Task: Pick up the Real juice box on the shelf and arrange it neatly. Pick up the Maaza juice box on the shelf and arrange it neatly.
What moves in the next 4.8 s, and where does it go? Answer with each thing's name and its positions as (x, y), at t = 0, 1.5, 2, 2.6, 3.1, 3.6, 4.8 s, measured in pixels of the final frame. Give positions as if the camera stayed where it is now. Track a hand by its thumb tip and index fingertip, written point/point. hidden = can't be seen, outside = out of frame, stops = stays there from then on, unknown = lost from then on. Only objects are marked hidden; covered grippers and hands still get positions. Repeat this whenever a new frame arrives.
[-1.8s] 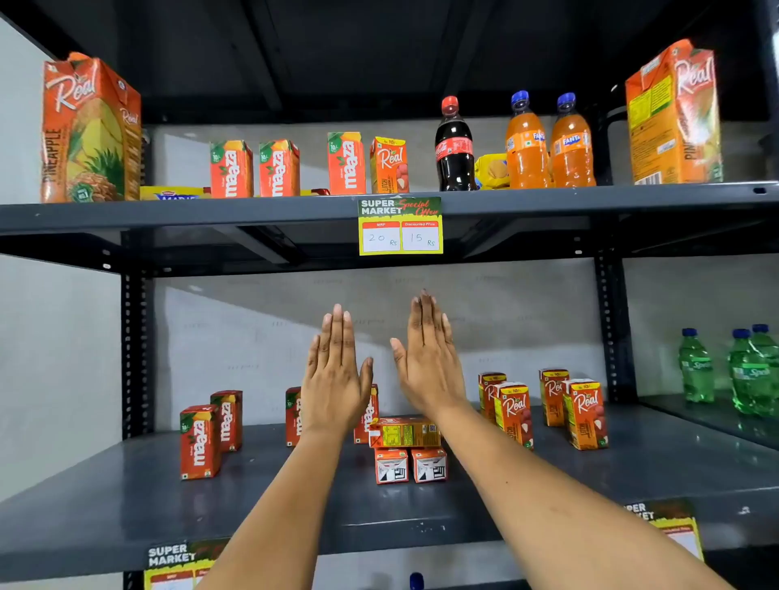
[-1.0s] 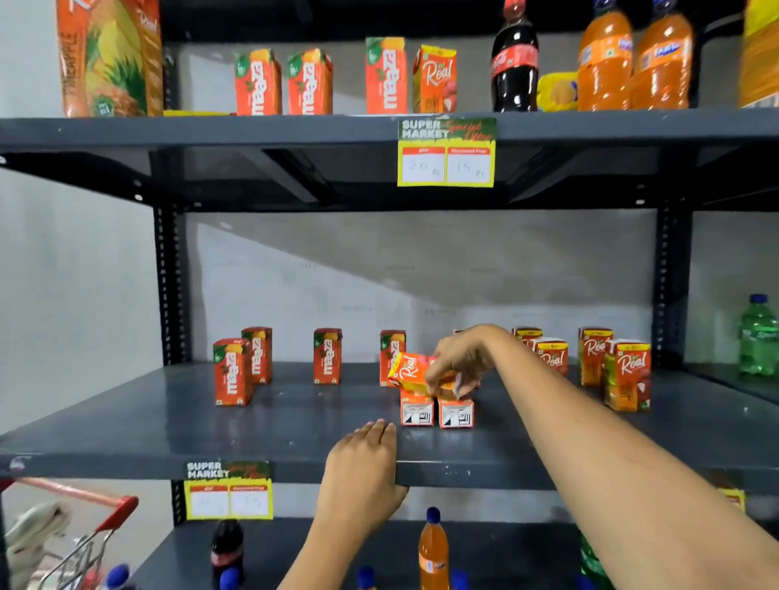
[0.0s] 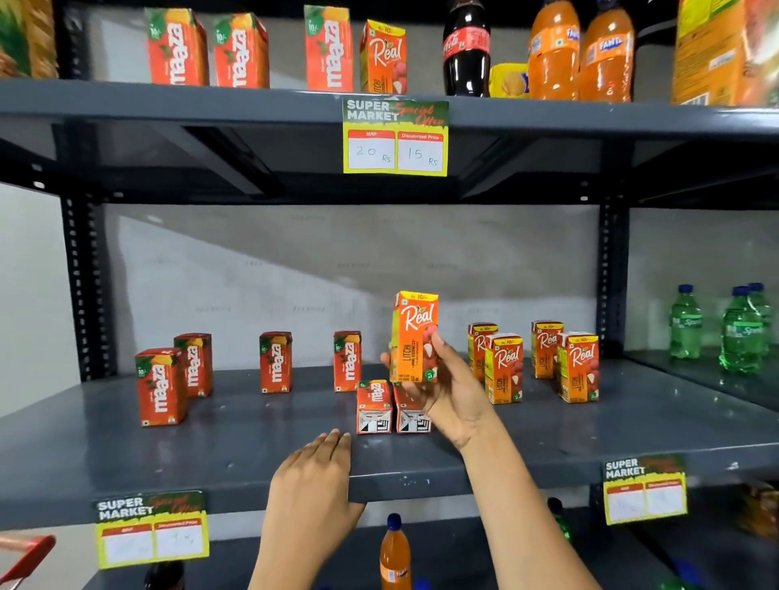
small orange Real juice box: (415, 337) (442, 369) stops
red Maaza juice box: (411, 412) (388, 393) (415, 337) (414, 340) (273, 339) (249, 385) (246, 385)
red Maaza juice box: (374, 408) (374, 408) (374, 408) (374, 408) (374, 408) (374, 408) (259, 415)
left hand: (354, 536)/(341, 470) (354, 526)/(341, 470) (355, 529)/(341, 471) (367, 485)/(355, 421) (288, 494)/(262, 423) (280, 493)/(257, 424) (335, 496)/(304, 421)
right hand: (426, 336)/(402, 332) (379, 413)/(402, 399) (437, 343)/(395, 344) (439, 346)/(400, 345) (295, 344)/(285, 348) (257, 396)/(268, 384) (316, 425)/(337, 408)

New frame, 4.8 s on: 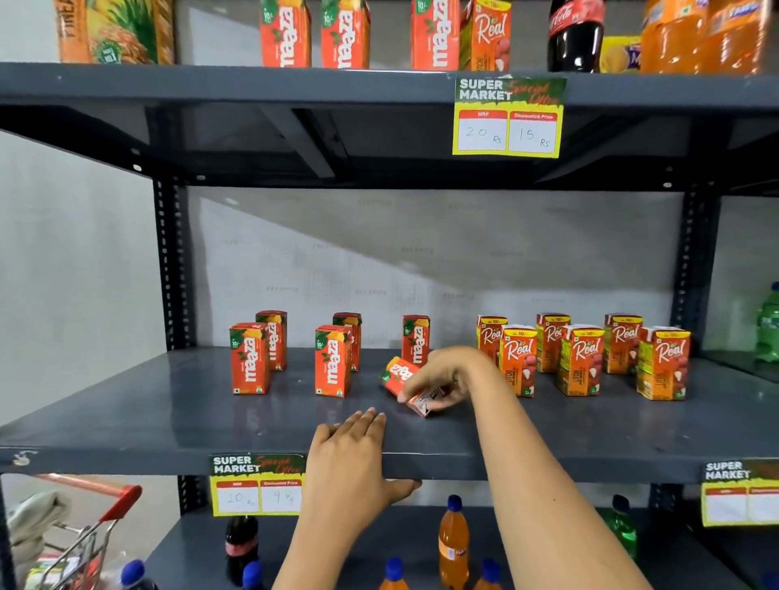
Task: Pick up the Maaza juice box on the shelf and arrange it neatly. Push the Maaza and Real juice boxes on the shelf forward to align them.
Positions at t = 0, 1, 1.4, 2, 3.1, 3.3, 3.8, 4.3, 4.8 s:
red Maaza juice box: (413, 386) (438, 337) (419, 332) (417, 363) stops
left hand: (421, 472)/(387, 399) (421, 473)/(387, 400) (419, 474)/(384, 405) (432, 469)/(387, 419) (354, 385)/(323, 377) (354, 388)/(323, 378) (357, 389)/(323, 379) (473, 412)/(452, 411) (536, 391)/(490, 375)
right hand: (397, 403)/(412, 389) (465, 320)/(408, 325) (428, 329)/(416, 330) (405, 392)/(432, 376) (399, 389)/(445, 375) (397, 391)/(443, 376) (396, 389)/(447, 375) (514, 406)/(526, 418) (562, 387)/(600, 381)

